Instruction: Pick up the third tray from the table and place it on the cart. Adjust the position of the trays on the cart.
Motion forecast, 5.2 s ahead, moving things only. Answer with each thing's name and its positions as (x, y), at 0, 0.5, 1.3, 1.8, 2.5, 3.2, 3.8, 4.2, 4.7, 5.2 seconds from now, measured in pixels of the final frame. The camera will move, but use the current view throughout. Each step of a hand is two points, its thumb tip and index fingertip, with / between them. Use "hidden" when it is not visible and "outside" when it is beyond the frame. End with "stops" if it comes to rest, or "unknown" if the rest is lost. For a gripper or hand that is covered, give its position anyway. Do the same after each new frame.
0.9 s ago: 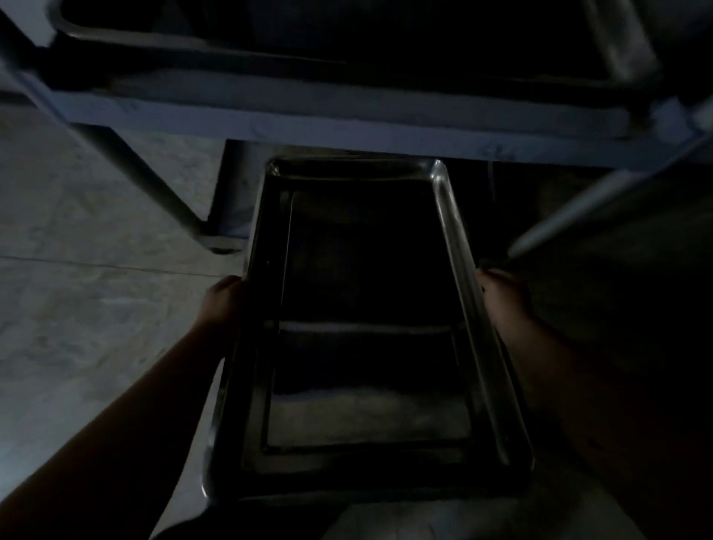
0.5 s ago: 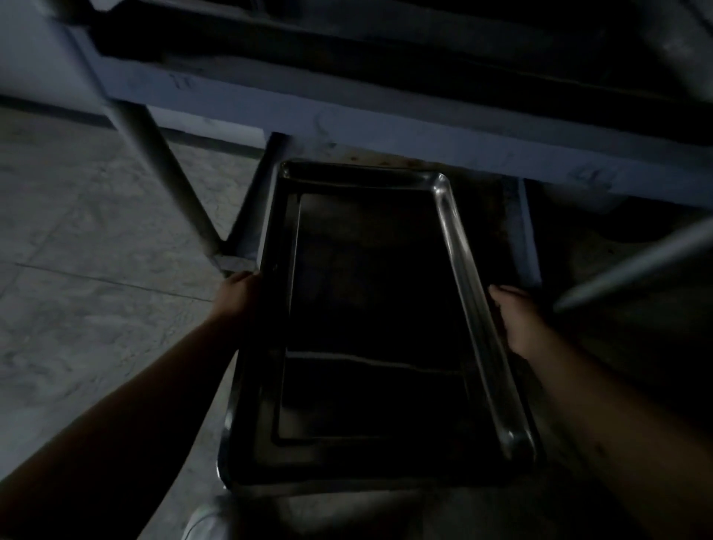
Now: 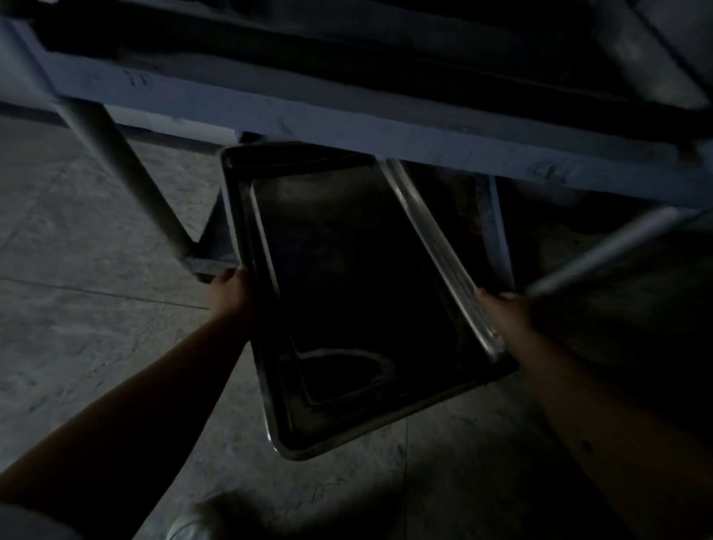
rectangular metal tray: (351, 284) (358, 266) (353, 234) (363, 210) (361, 201) (388, 211) stops
left hand: (244, 268)/(254, 274) (262, 267)/(273, 274) (312, 278)/(322, 281) (379, 275)/(378, 277) (345, 295)/(333, 245) (437, 322)/(355, 239) unknown
right hand: (473, 289)/(480, 305) (489, 328)/(478, 334) (470, 332)/(456, 336) (451, 286)/(447, 289) (395, 306)/(426, 261) (472, 317)/(500, 252) unknown

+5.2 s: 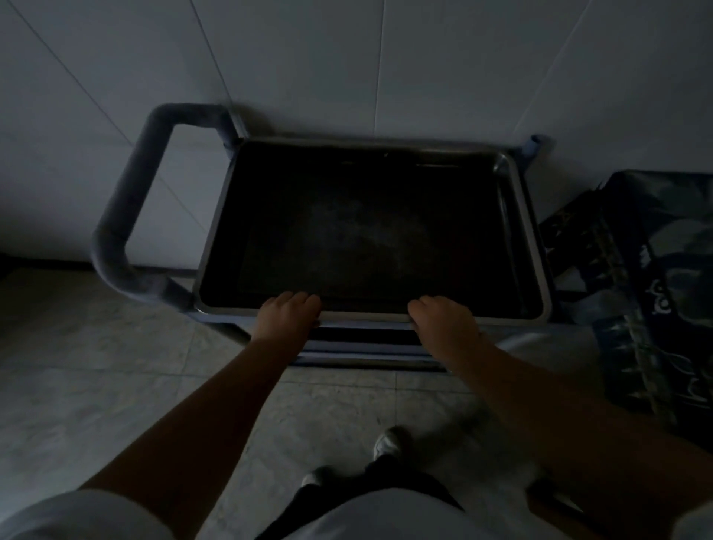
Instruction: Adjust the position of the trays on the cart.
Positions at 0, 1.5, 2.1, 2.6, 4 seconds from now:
rectangular metal tray: (366, 360) (366, 360) (366, 360) (366, 360) (359, 333)
rectangular metal tray: (373, 234) (364, 249) hidden hidden hidden
left hand: (315, 322)/(310, 313) (339, 444)/(316, 381) (337, 356)/(328, 330) (336, 360)/(322, 354) (327, 369)/(323, 353)
right hand: (414, 322)/(420, 321) (389, 454)/(410, 397) (375, 358)/(386, 333) (376, 355)/(387, 353) (379, 372)/(386, 357)

